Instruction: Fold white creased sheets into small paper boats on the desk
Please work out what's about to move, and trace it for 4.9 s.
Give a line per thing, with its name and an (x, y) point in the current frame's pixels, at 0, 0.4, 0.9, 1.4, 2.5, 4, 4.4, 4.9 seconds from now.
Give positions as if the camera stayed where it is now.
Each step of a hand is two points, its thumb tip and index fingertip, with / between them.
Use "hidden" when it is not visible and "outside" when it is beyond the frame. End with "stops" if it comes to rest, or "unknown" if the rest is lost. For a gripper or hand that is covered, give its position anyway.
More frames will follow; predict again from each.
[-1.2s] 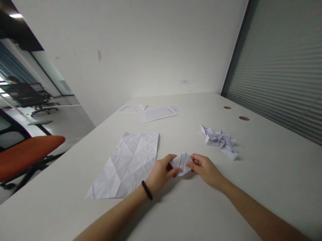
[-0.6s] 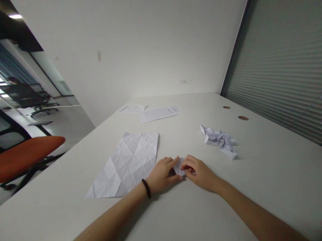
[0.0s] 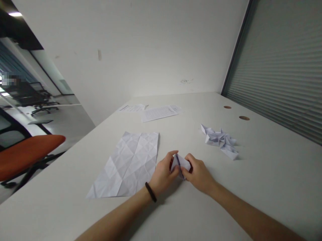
white creased origami paper: (181, 165) (182, 166) (181, 165) (182, 167) (182, 164) (181, 157) (181, 161) (182, 162)
left hand: (176, 167)/(178, 153) (173, 167)/(181, 162) (174, 171)/(178, 163) (183, 182)/(181, 172) (173, 163)/(171, 146) (169, 159)/(175, 156) (174, 166)/(175, 169) (175, 163)/(174, 153)
right hand: (183, 167)/(185, 167) (190, 167)/(186, 166) (187, 168)/(182, 162) (195, 176)/(183, 177) (190, 163)/(185, 160) (194, 158)/(187, 160) (189, 168)/(185, 164) (189, 167)/(187, 160)

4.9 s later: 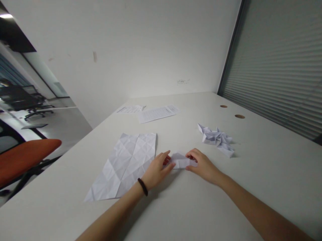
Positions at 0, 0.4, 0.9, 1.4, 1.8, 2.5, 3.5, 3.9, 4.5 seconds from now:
white creased origami paper: (180, 161) (183, 170) (182, 165) (171, 152) (182, 161) (182, 164) (179, 160) (181, 160) (183, 160)
left hand: (173, 163)/(172, 153) (177, 171)/(177, 173) (184, 180)/(183, 164) (164, 152)/(171, 157) (167, 163)/(168, 147) (172, 165)/(174, 157) (167, 160)/(173, 151) (169, 161)/(177, 151) (165, 160)/(176, 154)
right hand: (187, 166)/(185, 160) (201, 168)/(189, 173) (189, 160)/(187, 159) (184, 161)/(187, 143) (192, 159)/(186, 145) (190, 164)/(188, 156) (189, 161)/(182, 160) (179, 178)/(173, 164) (179, 177)/(175, 164)

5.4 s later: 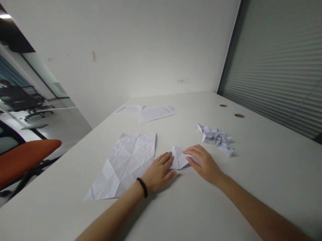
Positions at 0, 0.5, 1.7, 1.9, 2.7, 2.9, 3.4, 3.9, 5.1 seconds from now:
white creased origami paper: (179, 159) (180, 160) (185, 170) (179, 161) (178, 159) (181, 163) (181, 162) (180, 161) (174, 156)
left hand: (174, 171)/(176, 158) (173, 171)/(175, 159) (183, 192)/(182, 159) (177, 172)/(180, 154) (154, 149)/(149, 139) (164, 155)/(162, 143) (172, 163)/(172, 151) (177, 176)/(179, 170) (164, 155)/(161, 145)
right hand: (187, 158)/(181, 155) (188, 167)/(185, 157) (188, 159)/(185, 150) (192, 150)/(184, 148) (191, 153)/(188, 147) (191, 161)/(188, 152) (193, 164)/(190, 162) (191, 163)/(191, 166) (195, 154)/(189, 142)

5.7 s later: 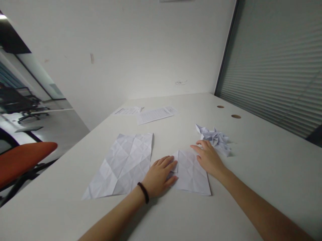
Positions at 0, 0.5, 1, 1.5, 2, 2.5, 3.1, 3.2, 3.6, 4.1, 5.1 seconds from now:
white creased origami paper: (186, 171) (181, 175) (183, 178) (183, 176) (182, 184) (184, 183) (182, 182) (183, 181) (154, 162) (129, 163) (124, 164)
small white paper boat: (223, 149) (223, 149) (223, 149) (223, 149) (223, 149) (223, 149) (223, 149) (223, 149) (223, 149) (223, 149) (219, 139)
left hand: (176, 178)/(178, 164) (161, 160)/(166, 148) (169, 206)/(177, 171) (160, 153)/(160, 160) (154, 149)/(152, 137) (176, 181)/(177, 162) (162, 157)/(162, 148) (161, 158)/(164, 149) (136, 145)/(139, 132) (126, 152)/(128, 144) (173, 167)/(174, 154)
right hand: (199, 154)/(189, 148) (187, 164)/(182, 158) (189, 163)/(183, 158) (206, 137)/(194, 142) (192, 150)/(195, 137) (192, 155)/(189, 144) (186, 162)/(184, 150) (186, 162)/(184, 150) (187, 158)/(187, 146) (187, 160)/(186, 148) (214, 141)/(215, 135)

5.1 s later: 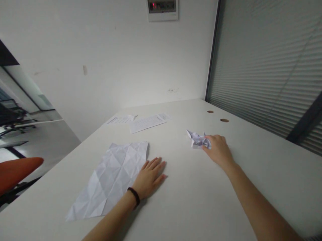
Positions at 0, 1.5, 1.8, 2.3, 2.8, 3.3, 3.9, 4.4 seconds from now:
small white paper boat: (208, 145) (174, 175) (172, 176) (171, 172) (173, 171) (172, 171) (167, 169) (167, 170)
left hand: (165, 176)/(166, 163) (167, 178)/(170, 175) (169, 176)/(172, 174) (167, 172)/(169, 167) (170, 175)/(175, 165) (172, 175)/(171, 159) (159, 172)/(168, 164) (160, 177)/(165, 164)
right hand: (203, 147)/(204, 140) (180, 175)/(180, 173) (174, 176)/(177, 177) (173, 171)/(174, 170) (178, 171)/(175, 169) (175, 172)/(175, 173) (175, 168)/(173, 169) (171, 173)/(168, 168)

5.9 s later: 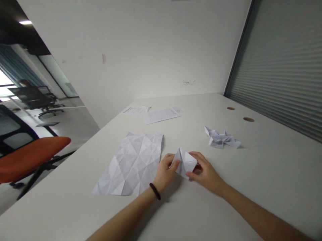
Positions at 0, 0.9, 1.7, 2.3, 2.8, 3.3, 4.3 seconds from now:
small white paper boat: (184, 163) (190, 166) (185, 162) (186, 163) (185, 165) (185, 162) (190, 171)
left hand: (179, 160)/(182, 159) (189, 177)/(184, 169) (175, 164)/(180, 163) (180, 170)/(180, 161) (173, 169)/(181, 166) (187, 176)/(186, 164) (179, 169)/(180, 163)
right hand: (188, 171)/(186, 155) (195, 169)/(186, 163) (199, 165)/(192, 165) (192, 169)/(190, 159) (201, 170)/(193, 171) (192, 166)/(189, 161) (193, 166)/(189, 157)

